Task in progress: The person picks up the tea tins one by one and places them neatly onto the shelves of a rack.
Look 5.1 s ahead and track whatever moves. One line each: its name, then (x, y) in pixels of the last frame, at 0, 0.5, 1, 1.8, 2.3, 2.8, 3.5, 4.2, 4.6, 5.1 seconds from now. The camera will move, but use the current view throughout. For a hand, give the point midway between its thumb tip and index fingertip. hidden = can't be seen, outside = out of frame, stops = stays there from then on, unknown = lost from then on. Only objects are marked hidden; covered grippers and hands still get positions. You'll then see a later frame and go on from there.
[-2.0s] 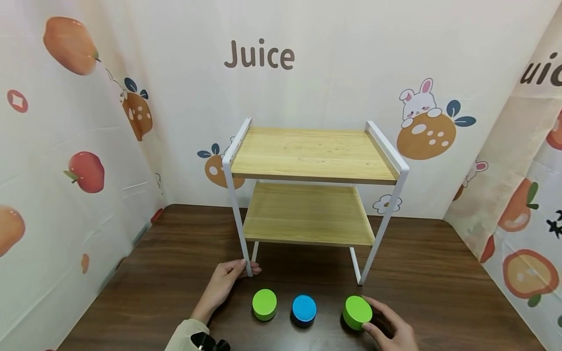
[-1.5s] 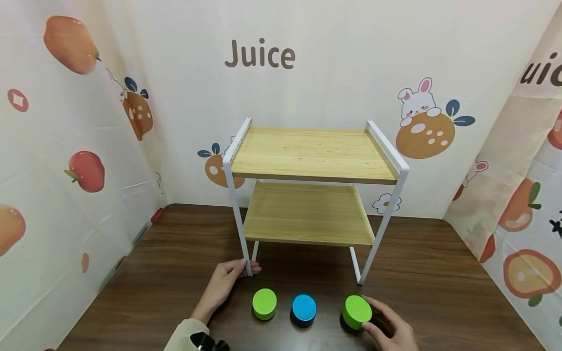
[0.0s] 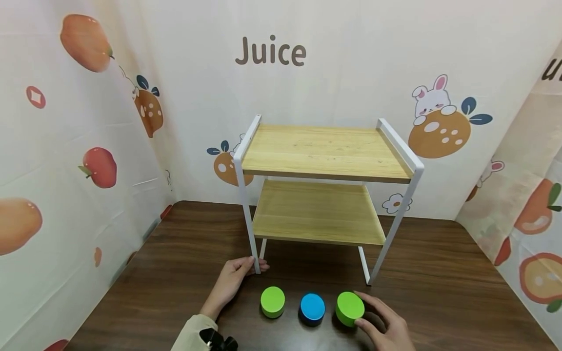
green round tea tin: (350, 308) (345, 304) (341, 293) (331, 281) (323, 267) (314, 265) (308, 261) (304, 252) (301, 244) (297, 233)
right hand: (355, 309) (350, 304) (345, 292) (337, 279) (329, 265) (320, 263) (313, 258) (309, 248) (307, 240) (303, 229)

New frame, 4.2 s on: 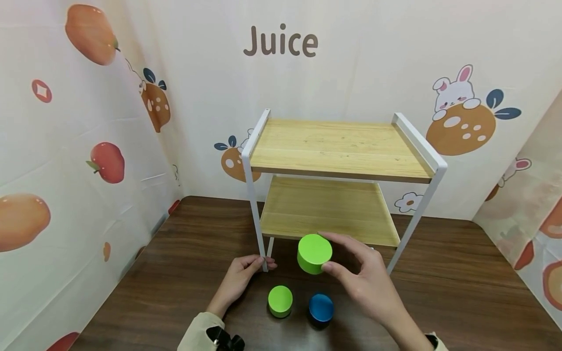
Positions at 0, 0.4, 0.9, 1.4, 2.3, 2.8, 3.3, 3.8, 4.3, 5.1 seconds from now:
green round tea tin: (314, 253) (311, 245) (307, 234) (305, 224) (301, 205) (297, 192) (295, 187) (292, 168) (291, 157) (294, 148)
right hand: (320, 250) (317, 242) (313, 230) (310, 220) (306, 201) (302, 187) (301, 183) (297, 165) (293, 154) (298, 143)

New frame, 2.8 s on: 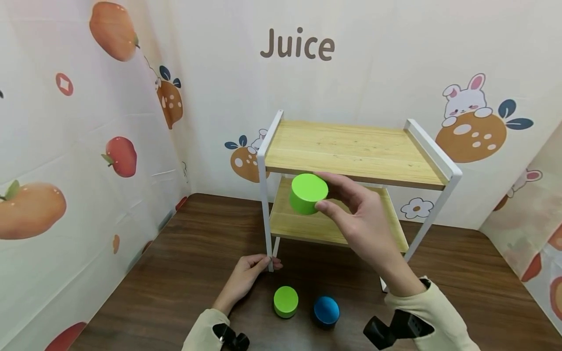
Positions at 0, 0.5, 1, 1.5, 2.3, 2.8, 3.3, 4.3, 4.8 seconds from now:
green round tea tin: (308, 194) (307, 189) (305, 170) (304, 159) (307, 150) (303, 150) (295, 150) stops
right hand: (315, 190) (315, 185) (312, 167) (308, 156) (313, 145) (308, 144) (304, 150) (336, 181) (354, 230)

